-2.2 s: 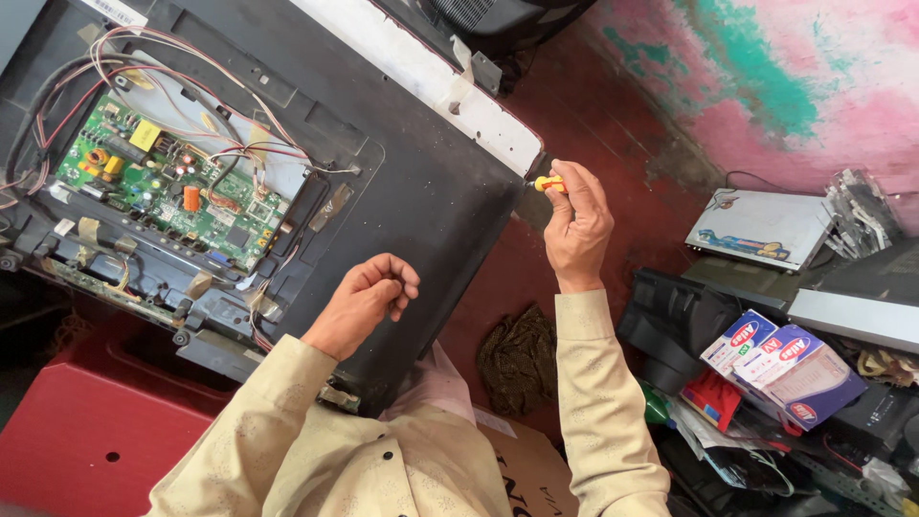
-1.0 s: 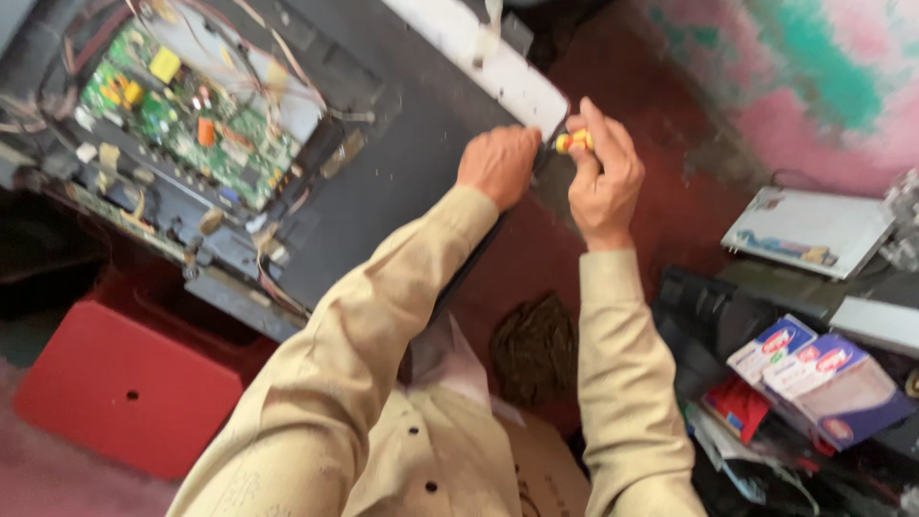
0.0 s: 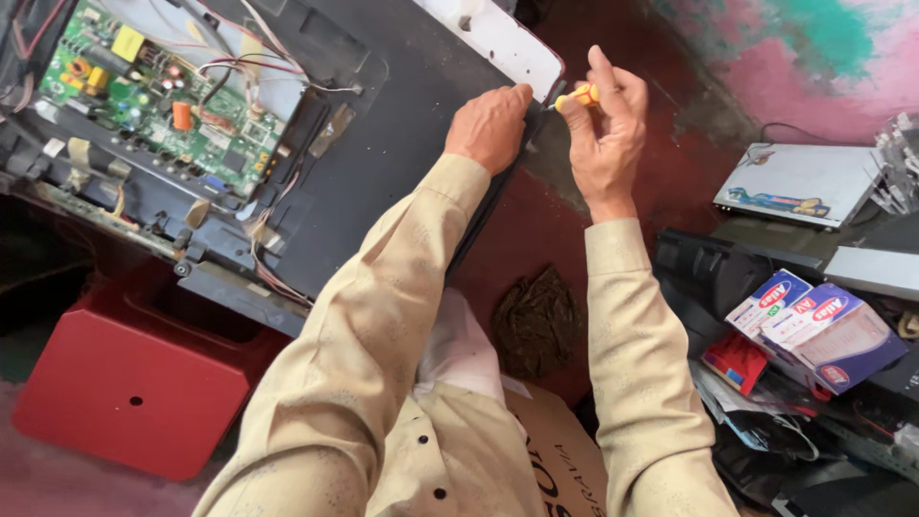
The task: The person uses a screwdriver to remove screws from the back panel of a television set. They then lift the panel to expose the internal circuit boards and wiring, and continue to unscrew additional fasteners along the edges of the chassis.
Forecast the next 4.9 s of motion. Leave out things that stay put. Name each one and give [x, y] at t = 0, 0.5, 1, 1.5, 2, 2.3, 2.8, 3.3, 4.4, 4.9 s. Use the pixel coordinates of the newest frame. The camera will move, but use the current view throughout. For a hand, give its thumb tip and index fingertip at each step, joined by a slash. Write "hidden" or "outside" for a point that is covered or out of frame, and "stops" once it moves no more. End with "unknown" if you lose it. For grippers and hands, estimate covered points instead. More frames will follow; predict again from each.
yellow and red screwdriver: [577, 98] [571, 88] [573, 82] [574, 85] [564, 77] [566, 72] [562, 78] [599, 42] [523, 156] [504, 184]
left hand: [515, 120]/[518, 110] [521, 122]/[521, 112] [550, 100]/[538, 110] [554, 96]/[539, 97] [540, 96]/[536, 98] [538, 94]/[537, 90] [541, 91]/[538, 93] [539, 95]/[534, 93] [508, 257]/[512, 250] [509, 208]/[521, 204]
right hand: [571, 98]/[590, 55] [566, 91]/[577, 46] [571, 90]/[563, 47] [560, 93]/[563, 63] [572, 89]/[559, 52] [570, 86]/[556, 33] [562, 86]/[548, 51] [609, 35]/[610, 0] [531, 153]/[526, 135] [525, 189]/[515, 184]

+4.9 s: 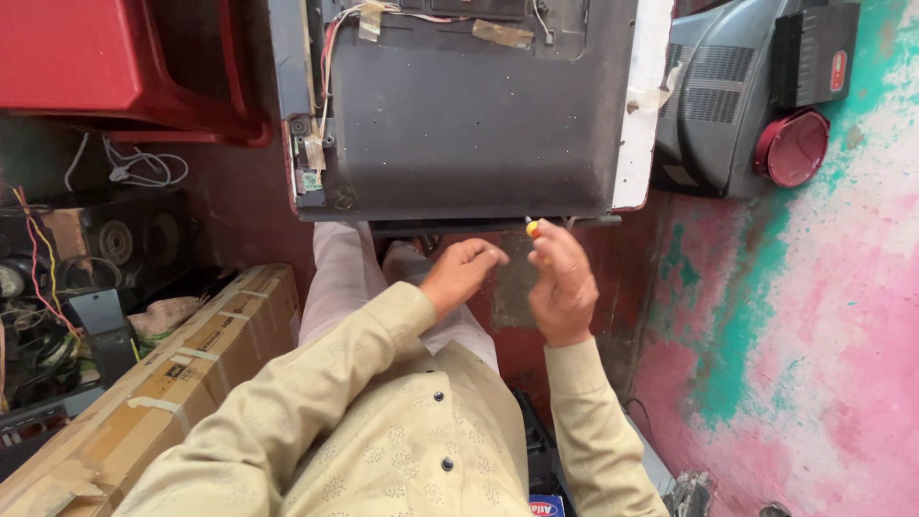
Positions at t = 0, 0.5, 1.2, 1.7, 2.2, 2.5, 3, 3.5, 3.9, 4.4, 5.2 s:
yellow and red screwdriver: [534, 228] [562, 234] [549, 220] [542, 219] [539, 220] [540, 222] [557, 224] [541, 228] [538, 223] [543, 223] [550, 223]
left hand: [495, 254]/[504, 263] [529, 235]/[544, 238] [528, 215]/[531, 230] [529, 204]/[530, 224] [527, 205]/[531, 221] [523, 212]/[529, 230] [494, 232]/[491, 221] [525, 220]/[519, 221] stops
right hand: [540, 249]/[543, 237] [567, 238]/[585, 225] [542, 220]/[563, 205] [538, 233]/[551, 199] [548, 235]/[552, 205] [539, 232]/[553, 203] [561, 234]/[570, 198] [535, 243]/[548, 212] [536, 243]/[538, 221] [531, 246]/[549, 205] [544, 234]/[553, 196]

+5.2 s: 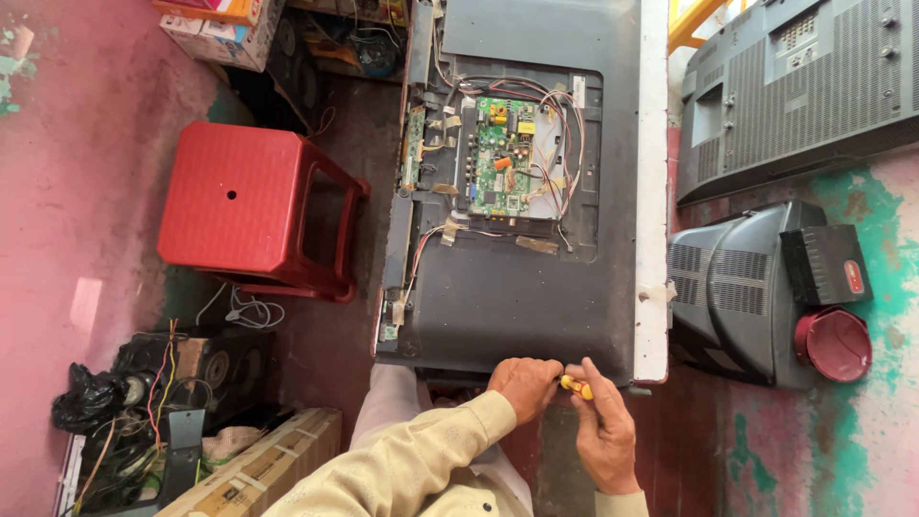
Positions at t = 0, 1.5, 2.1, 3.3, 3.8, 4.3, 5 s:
yellow and red screwdriver: [576, 386] [639, 379] [498, 383] [461, 390] [455, 375] [474, 383] [478, 396]
left hand: [556, 383]/[552, 381] [569, 372]/[558, 371] [465, 410]/[461, 408] [469, 370]/[478, 379] [467, 369]/[463, 386] [477, 382]/[472, 393] [484, 391]/[486, 396]
right hand: [572, 396]/[577, 363] [650, 386]/[667, 370] [506, 388]/[509, 375] [459, 404]/[462, 384] [465, 391]/[460, 366] [476, 398]/[481, 384] [475, 400]/[481, 386]

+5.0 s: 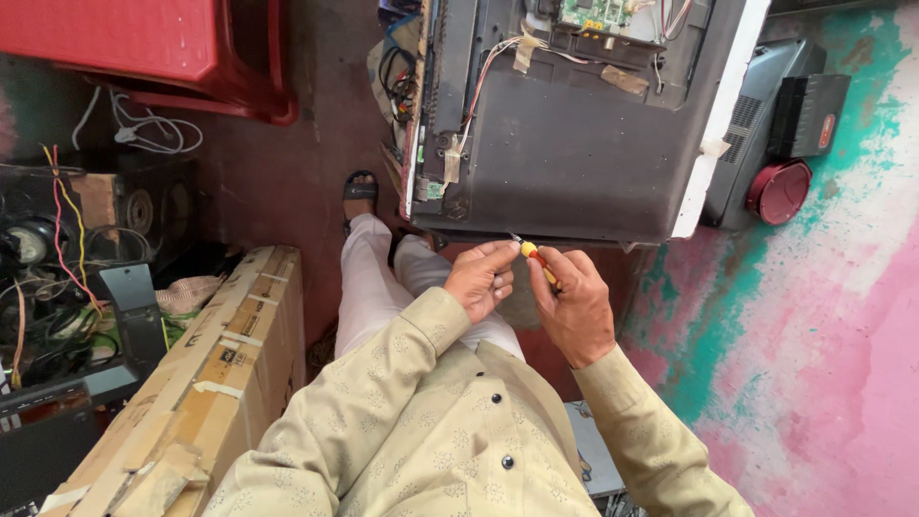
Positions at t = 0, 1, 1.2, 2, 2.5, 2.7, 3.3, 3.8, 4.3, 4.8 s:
left hand: [513, 244]/[512, 248] [511, 246]/[510, 250] [506, 235]/[499, 251] [497, 233]/[499, 243] [501, 231]/[500, 243] [498, 234]/[493, 244] [486, 218]/[485, 233] [482, 211]/[476, 228] stops
right hand: [532, 263]/[539, 248] [526, 258]/[532, 253] [520, 236]/[530, 245] [495, 274]/[502, 259] [498, 260]/[509, 255] [494, 272]/[492, 259] [527, 261]/[521, 236] [533, 264]/[515, 232] [508, 266]/[506, 232] [522, 261]/[512, 240]

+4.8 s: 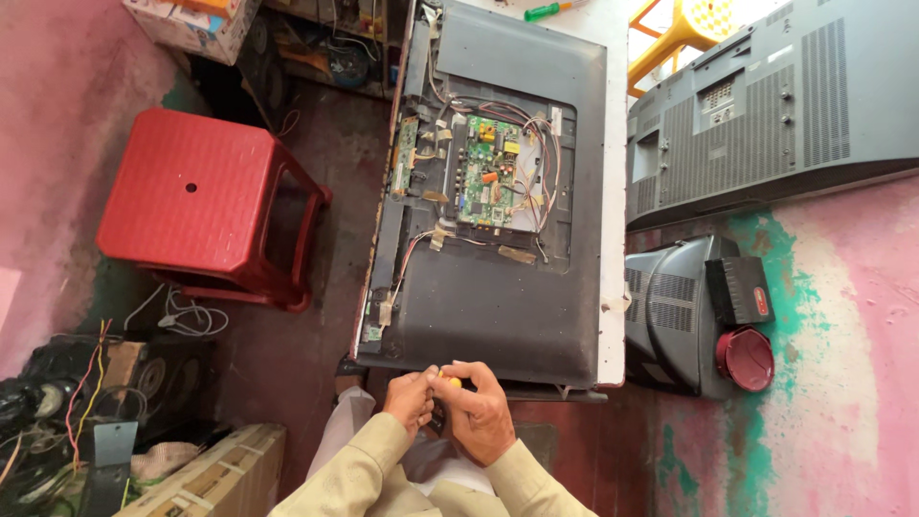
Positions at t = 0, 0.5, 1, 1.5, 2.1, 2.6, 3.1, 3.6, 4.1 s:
yellow and red screwdriver: [452, 383] [450, 378] [448, 373] [446, 367] [459, 364] [460, 369] [457, 362] [484, 350] [499, 353]
left hand: [434, 364]/[435, 381] [434, 364]/[434, 382] [436, 366]/[436, 380] [434, 368]/[444, 375] [435, 367]/[449, 368] [445, 366]/[455, 370] [453, 366]/[451, 359] [454, 362]/[450, 362] [452, 357]/[451, 355]
right hand: [447, 395]/[431, 372] [448, 397]/[436, 367] [447, 391]/[434, 366] [458, 376]/[446, 354] [466, 373]/[456, 348] [460, 374]/[456, 347] [460, 374]/[455, 345] [490, 356]/[488, 333] [505, 359]/[509, 338]

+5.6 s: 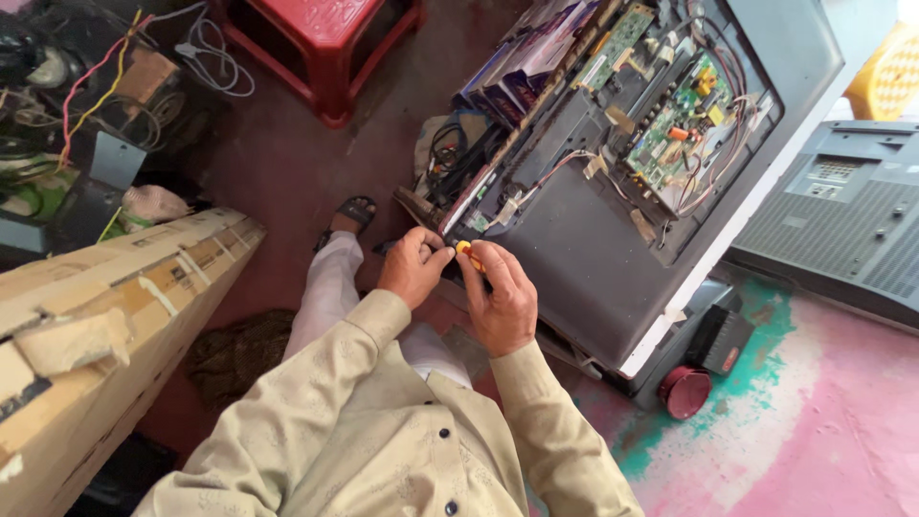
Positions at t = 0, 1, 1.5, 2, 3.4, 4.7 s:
left hand: [449, 251]/[436, 250] [455, 259]/[446, 257] [455, 259]/[448, 253] [440, 248]/[438, 239] [414, 242]/[406, 243] [435, 254]/[430, 240]
right hand: [462, 259]/[473, 245] [458, 291]/[458, 276] [454, 251]/[474, 241] [457, 270]/[447, 243] [429, 272]/[422, 234] [446, 273]/[441, 242]

